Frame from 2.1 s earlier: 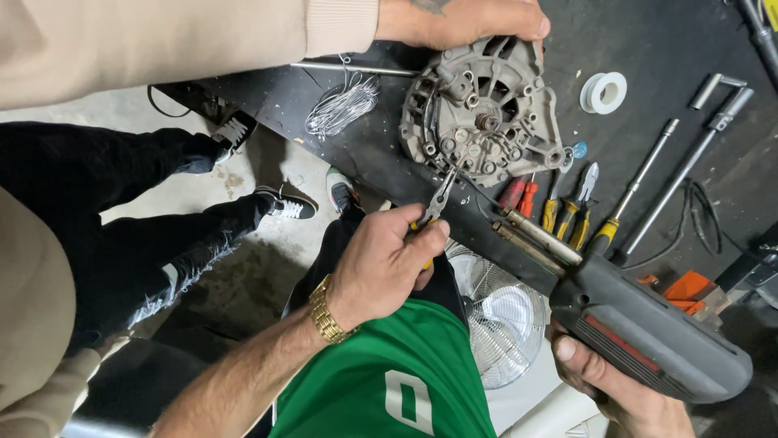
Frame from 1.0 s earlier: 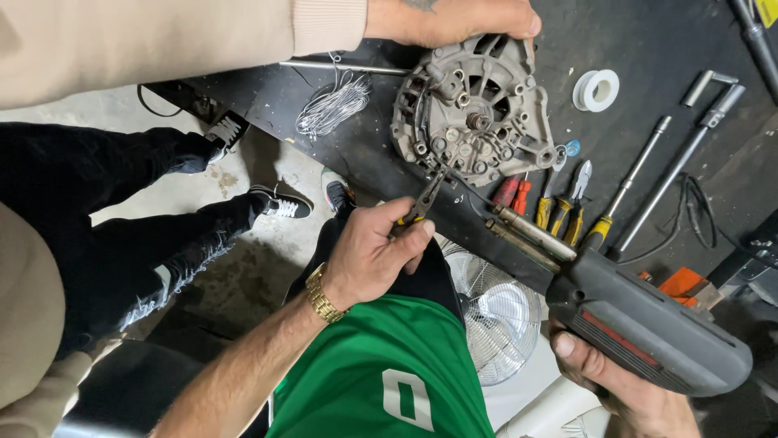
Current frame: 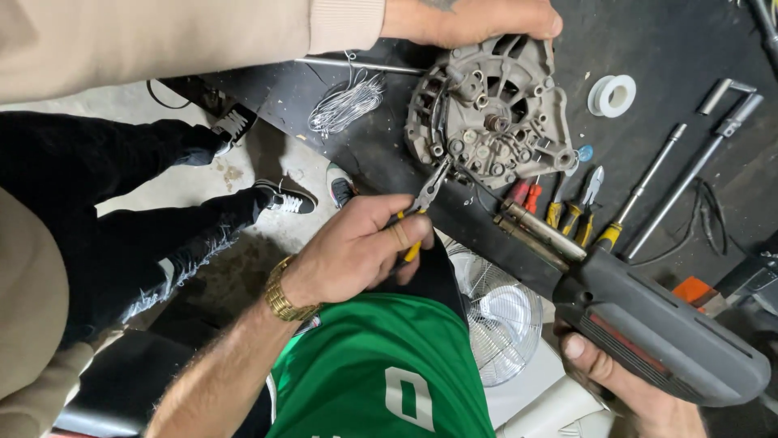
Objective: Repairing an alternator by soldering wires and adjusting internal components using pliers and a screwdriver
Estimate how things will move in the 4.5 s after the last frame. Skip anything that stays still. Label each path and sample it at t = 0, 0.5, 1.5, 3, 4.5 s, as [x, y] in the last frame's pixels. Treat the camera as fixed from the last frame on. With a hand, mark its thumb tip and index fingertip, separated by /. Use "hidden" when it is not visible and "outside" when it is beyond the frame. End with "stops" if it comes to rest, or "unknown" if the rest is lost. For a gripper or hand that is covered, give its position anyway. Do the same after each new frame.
dark gray soldering gun: [639, 321] [645, 320] [612, 298] [625, 306] [620, 293]
left hand: [429, 222]/[422, 254] [416, 209]/[415, 241] [417, 208]/[411, 241] [412, 206]/[418, 239] [440, 241]/[406, 245]
right hand: [627, 330]/[619, 307] [576, 348]/[559, 334] [573, 343]/[549, 334] [575, 349]/[554, 351] [560, 323]/[552, 319]

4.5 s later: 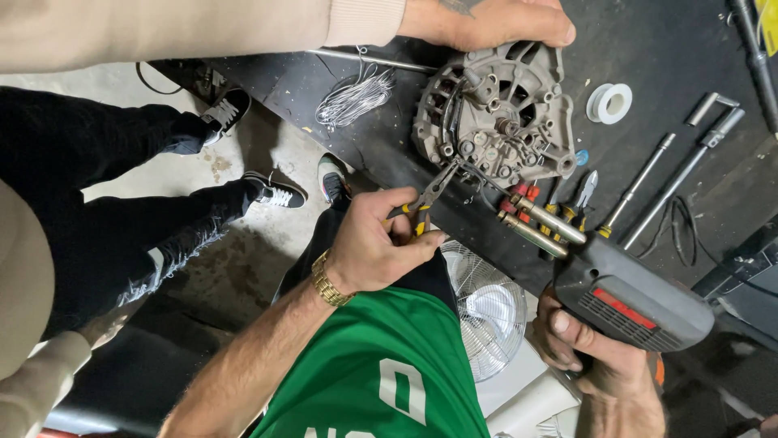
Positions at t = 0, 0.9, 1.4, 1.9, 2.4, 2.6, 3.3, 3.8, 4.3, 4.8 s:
dark gray soldering gun: [617, 293] [618, 292] [622, 288] [623, 282] [624, 282] [627, 278] stops
left hand: [444, 239]/[411, 242] [454, 237]/[427, 244] [460, 232]/[430, 252] [460, 236]/[436, 249] [454, 240]/[431, 251] [456, 239]/[431, 251] [456, 239]/[434, 257] [444, 246]/[424, 259] [453, 240]/[430, 256] [443, 241]/[430, 251]
right hand: [560, 321]/[551, 318] [561, 317]/[554, 314] [565, 315]/[559, 312] [568, 318]/[555, 303] [561, 307]/[564, 302] [565, 303]/[579, 312] [571, 301]/[572, 297] [568, 310]/[576, 309] [570, 306]/[566, 300] [572, 304]/[579, 307]

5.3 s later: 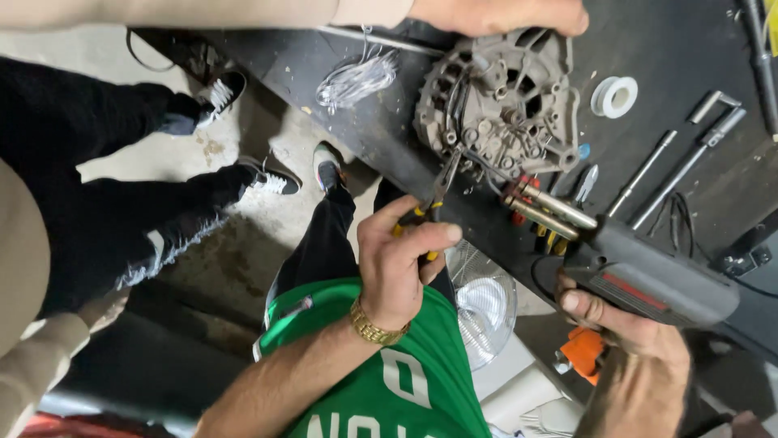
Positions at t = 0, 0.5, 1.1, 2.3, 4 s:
dark gray soldering gun: [633, 273] [633, 274] [635, 273] [623, 309] [640, 273]
left hand: [453, 235]/[440, 243] [455, 225]/[440, 244] [437, 212]/[436, 241] [426, 207]/[415, 233] [435, 210]/[427, 228]
right hand: [571, 301]/[569, 296] [570, 306]/[562, 302] [574, 300]/[584, 310] [618, 293]/[565, 313] [610, 365]/[622, 323]

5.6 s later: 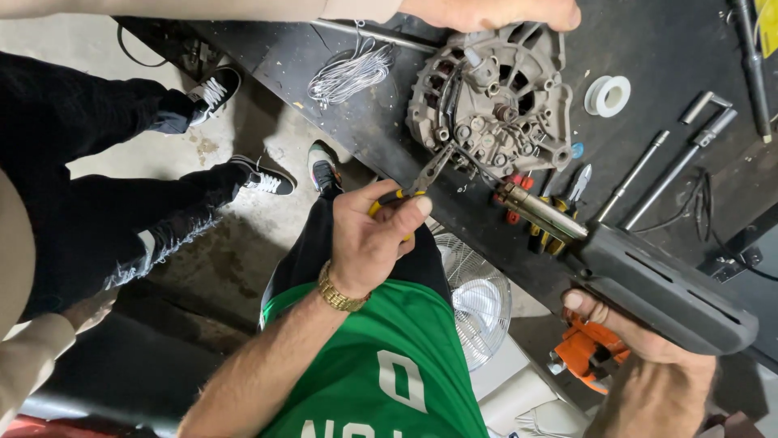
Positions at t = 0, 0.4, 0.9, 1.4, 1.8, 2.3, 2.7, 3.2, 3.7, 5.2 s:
yellow-handled needle-nose pliers: [416, 189] [410, 187] [404, 188] [406, 189] [408, 187] [406, 188] [406, 188] [405, 190] [410, 186] [424, 235]
dark gray soldering gun: hidden [627, 292] [626, 283] [624, 285] [626, 282] [635, 285] [637, 277] [655, 243] [654, 279] [650, 282]
left hand: [423, 203]/[417, 211] [416, 203]/[389, 225] [408, 204]/[378, 224] [411, 204]/[381, 225] [411, 204]/[387, 221] [409, 204]/[377, 222] [409, 204]/[379, 222] [406, 203]/[379, 224] [415, 203]/[400, 223] [443, 278]/[444, 261]

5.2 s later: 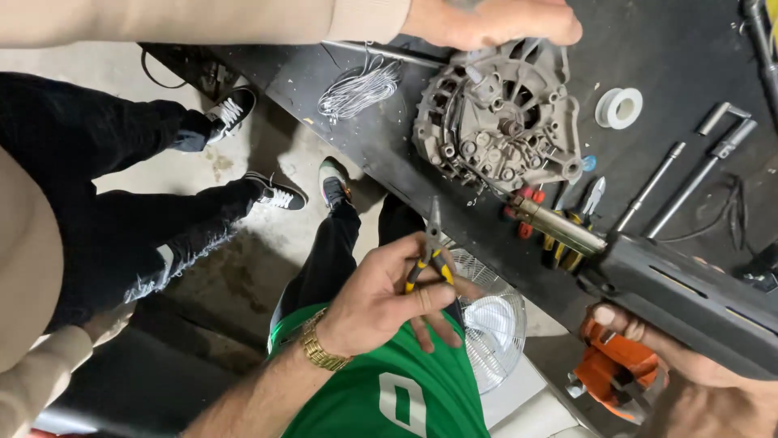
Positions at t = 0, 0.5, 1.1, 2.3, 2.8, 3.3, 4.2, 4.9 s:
yellow-handled needle-nose pliers: [432, 247] [435, 239] [439, 219] [432, 215] [423, 217] [418, 211] [388, 263] [409, 241]
dark gray soldering gun: [671, 297] [660, 288] [663, 289] [666, 286] [657, 295] [669, 314] [667, 306] [642, 344]
left hand: [451, 290]/[452, 273] [449, 279]/[457, 274] [459, 247]/[467, 256] [434, 237]/[438, 275] [420, 240]/[404, 279] [406, 247]/[384, 271] [389, 286]/[385, 303] [393, 269]/[424, 243]
right hand: [603, 315]/[611, 272] [597, 310]/[600, 276] [595, 309]/[599, 267] [606, 315]/[614, 284] [662, 294]/[649, 291] [703, 280]/[617, 299] [613, 334]/[610, 301] [588, 360]/[604, 316]

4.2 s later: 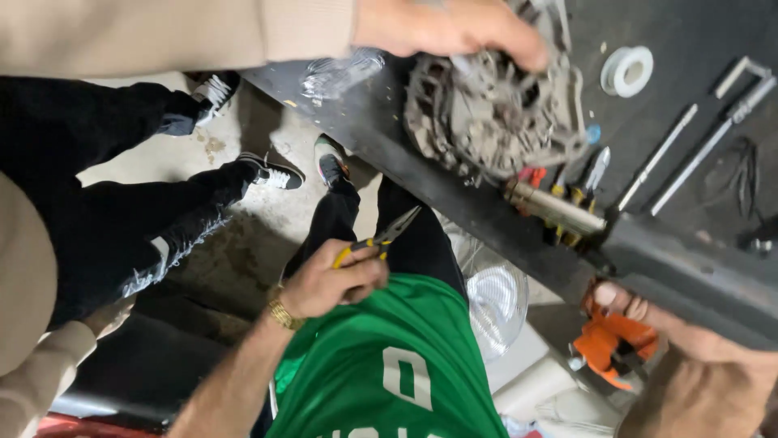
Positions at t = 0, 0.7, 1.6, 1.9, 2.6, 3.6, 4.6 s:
yellow-handled needle-nose pliers: [381, 240] [397, 216] [420, 326] [406, 359] [425, 205] [440, 196] [441, 226]
dark gray soldering gun: [678, 274] [649, 312] [669, 294] [674, 294] [677, 292] [681, 289] [709, 313]
left hand: [382, 263]/[379, 281] [379, 248]/[414, 217] [416, 348]/[432, 290] [406, 410]/[430, 344] [433, 230]/[454, 224] [471, 233]/[462, 236] [452, 246]/[483, 247]
right hand: [619, 305]/[616, 271] [592, 330]/[609, 285] [702, 264]/[628, 267] [696, 263]/[618, 276] [708, 256]/[623, 260] [707, 257]/[620, 269] [624, 318]/[633, 267]

